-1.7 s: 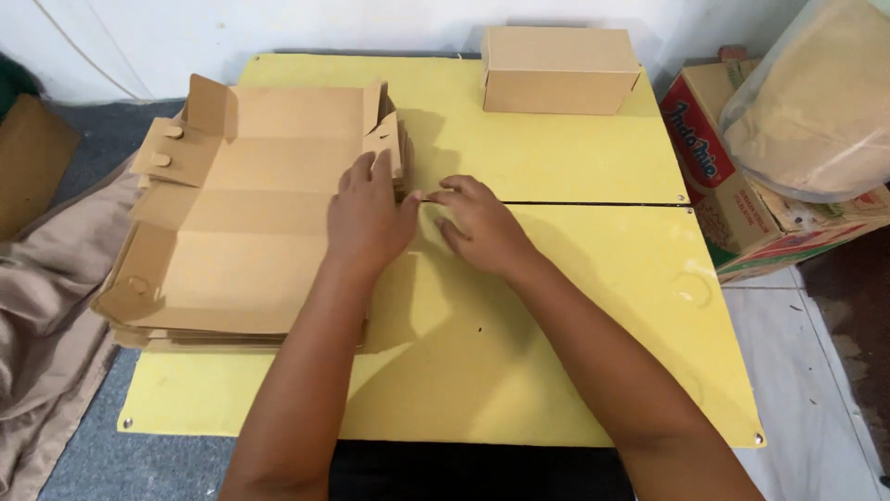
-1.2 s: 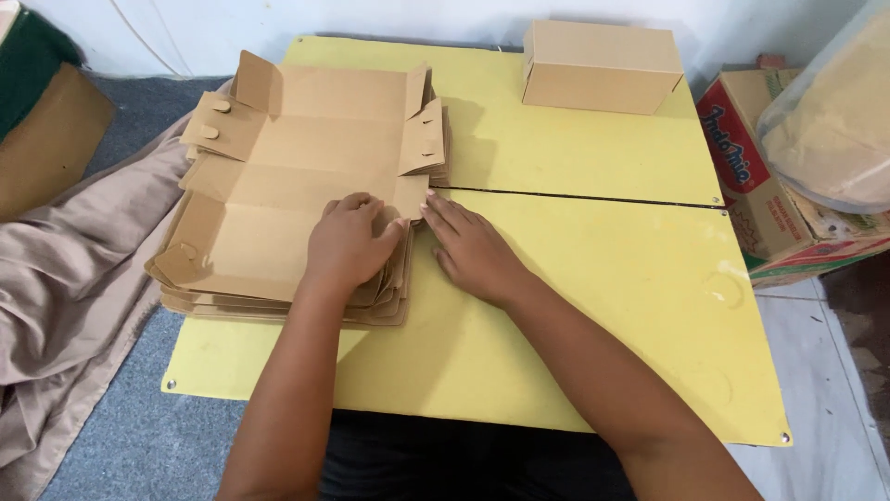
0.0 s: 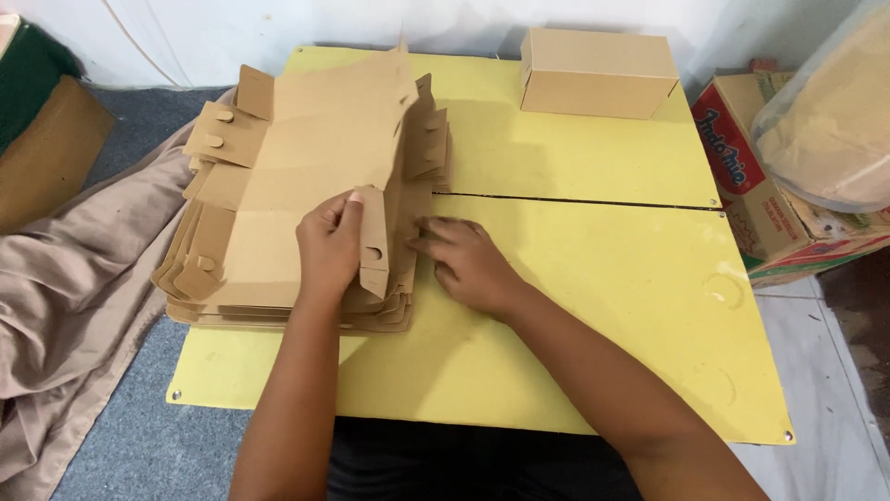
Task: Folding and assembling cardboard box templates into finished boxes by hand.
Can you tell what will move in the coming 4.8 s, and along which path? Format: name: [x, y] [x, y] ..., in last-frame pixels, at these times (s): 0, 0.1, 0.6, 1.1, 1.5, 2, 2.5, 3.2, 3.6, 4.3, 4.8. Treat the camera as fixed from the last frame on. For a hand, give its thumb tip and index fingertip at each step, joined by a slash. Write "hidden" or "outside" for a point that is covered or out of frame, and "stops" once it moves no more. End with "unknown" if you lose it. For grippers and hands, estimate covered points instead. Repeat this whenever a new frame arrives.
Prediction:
flat brown cardboard box template: [309, 178] [311, 176] [364, 176] [528, 168] [561, 197] [574, 194] [590, 191] [599, 184] [598, 179] [593, 172] [575, 158]
left hand: [354, 204]/[363, 201] [371, 203]/[387, 208] [423, 214]/[423, 200] [377, 224]/[353, 203] [384, 242]/[357, 211] [461, 240]/[440, 188] [532, 291]/[519, 286] [520, 267]/[507, 260] [513, 254]/[502, 250] [503, 252]/[492, 249] [515, 272]/[513, 263]
right hand: [443, 261]/[410, 244] [452, 224]/[432, 206] [454, 190]/[446, 172] [616, 188]/[610, 171] [603, 243]/[610, 196] [583, 320]/[572, 268] [624, 307]/[621, 277] [637, 286]/[656, 285] [635, 287]/[649, 287] [641, 293]/[648, 287] [647, 268]/[650, 265]

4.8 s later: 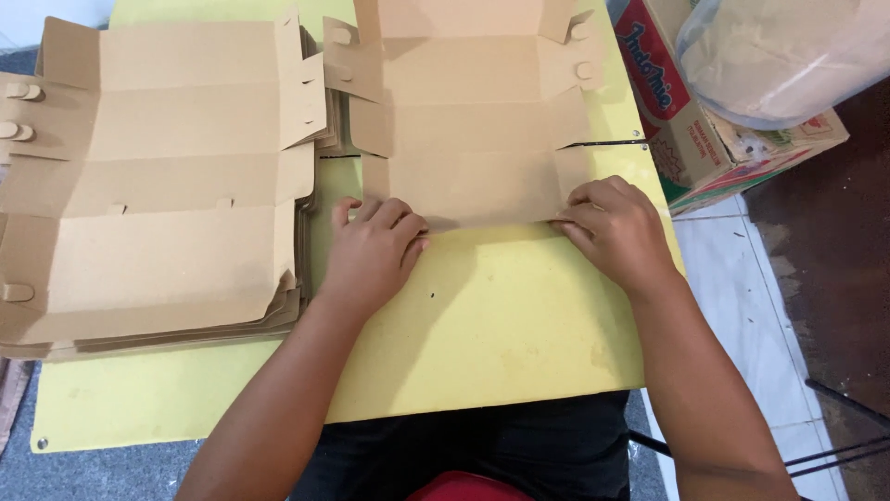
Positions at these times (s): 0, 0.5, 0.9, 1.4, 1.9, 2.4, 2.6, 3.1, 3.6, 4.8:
left hand: [419, 244]/[416, 233] [416, 244]/[415, 233] [415, 241]/[416, 230] [417, 239]/[416, 230] [419, 240]/[416, 231] [421, 232]/[412, 223] [420, 235]/[414, 215] [454, 233]/[455, 217] [452, 231]/[458, 210] [463, 210]/[454, 215]
right hand: [561, 220]/[563, 217] [563, 229]/[566, 219] [591, 215]/[583, 180] [580, 217]/[573, 193] [563, 222]/[574, 217] [560, 217]/[578, 220] [554, 221]/[560, 194] [488, 226]/[499, 228] [521, 179]/[536, 184] [482, 214]/[491, 220]

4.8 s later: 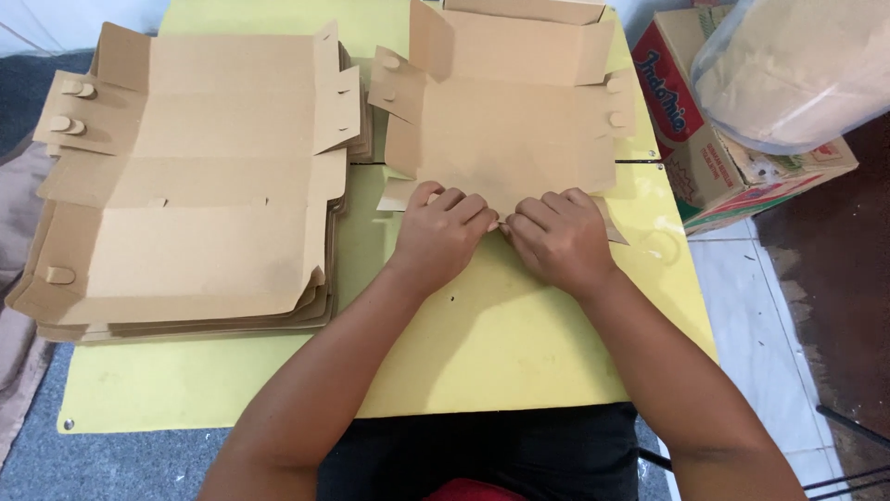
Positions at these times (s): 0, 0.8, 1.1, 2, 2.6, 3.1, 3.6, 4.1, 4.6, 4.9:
flat brown cardboard box template: [506, 125] [515, 127] [516, 124] [520, 123] [516, 126] [518, 123] [517, 124] [518, 121] [521, 123] [527, 126]
right hand: [510, 220]/[517, 226] [523, 218]/[527, 227] [511, 226]/[515, 229] [522, 221]/[522, 231] [513, 223]/[523, 237] [519, 231]/[532, 235] [518, 241]/[540, 241] [527, 243]/[541, 244] [525, 245]/[547, 243] [513, 230]/[531, 239]

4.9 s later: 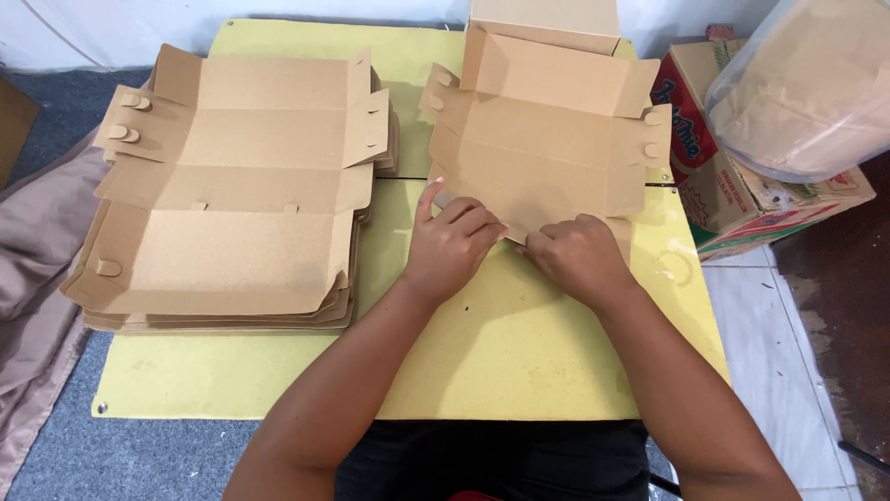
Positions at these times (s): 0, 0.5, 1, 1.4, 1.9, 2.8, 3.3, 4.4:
flat brown cardboard box template: [542, 145] [540, 145] [542, 146] [546, 144] [543, 144] [524, 139] [515, 138] [513, 138]
right hand: [526, 244]/[544, 252] [520, 238]/[531, 246] [523, 240]/[528, 245] [520, 235]/[524, 229] [521, 236]/[528, 232] [538, 235]/[543, 240] [551, 230]/[555, 234] [582, 242]/[577, 237]

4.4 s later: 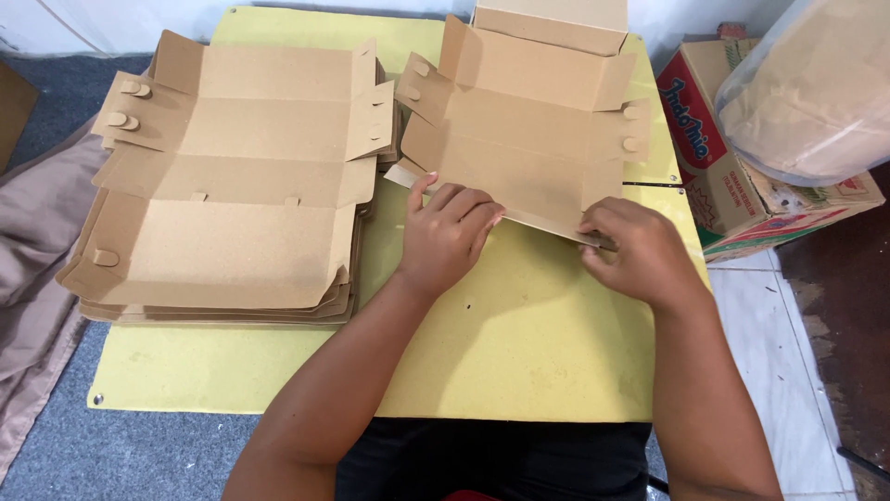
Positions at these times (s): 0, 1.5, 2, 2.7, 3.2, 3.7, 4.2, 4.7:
flat brown cardboard box template: [520, 134] [544, 187] [537, 193] [535, 194] [528, 185] [545, 168] stops
left hand: [500, 212]/[496, 212] [519, 234]/[495, 227] [504, 220]/[481, 217] [534, 291]/[522, 222] [526, 289]/[511, 205] [499, 233]/[507, 221] [509, 227]/[508, 223] [517, 230]/[511, 226]
right hand: [588, 242]/[583, 236] [564, 222]/[579, 234] [545, 213]/[557, 225] [537, 220]/[547, 214] [525, 274]/[519, 232] [528, 243]/[525, 222] [534, 230]/[531, 224] [543, 230]/[541, 231]

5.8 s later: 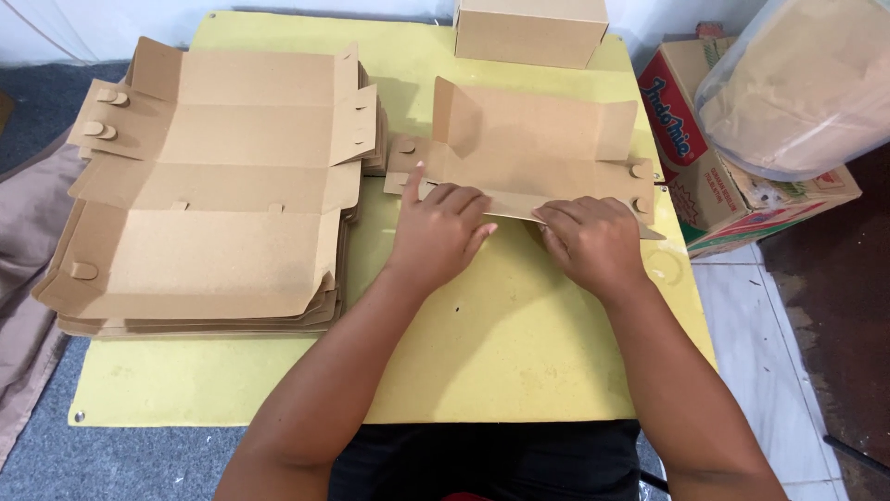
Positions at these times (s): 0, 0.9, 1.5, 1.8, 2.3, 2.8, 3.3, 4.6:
flat brown cardboard box template: [528, 159] [510, 165] [534, 167] [539, 170] [549, 169] [554, 170] [559, 175] [516, 169]
left hand: [494, 223]/[485, 203] [504, 219]/[496, 216] [493, 208]/[483, 206] [501, 219]/[492, 220] [504, 226]/[488, 224] [494, 224]/[482, 222] [505, 233]/[500, 227] [506, 208]/[494, 211]
right hand: [548, 222]/[544, 216] [533, 228]/[523, 215] [545, 222]/[541, 214] [530, 227]/[526, 224] [517, 228]/[517, 220] [519, 231]/[514, 210] [521, 234]/[517, 233] [514, 228]/[520, 207]

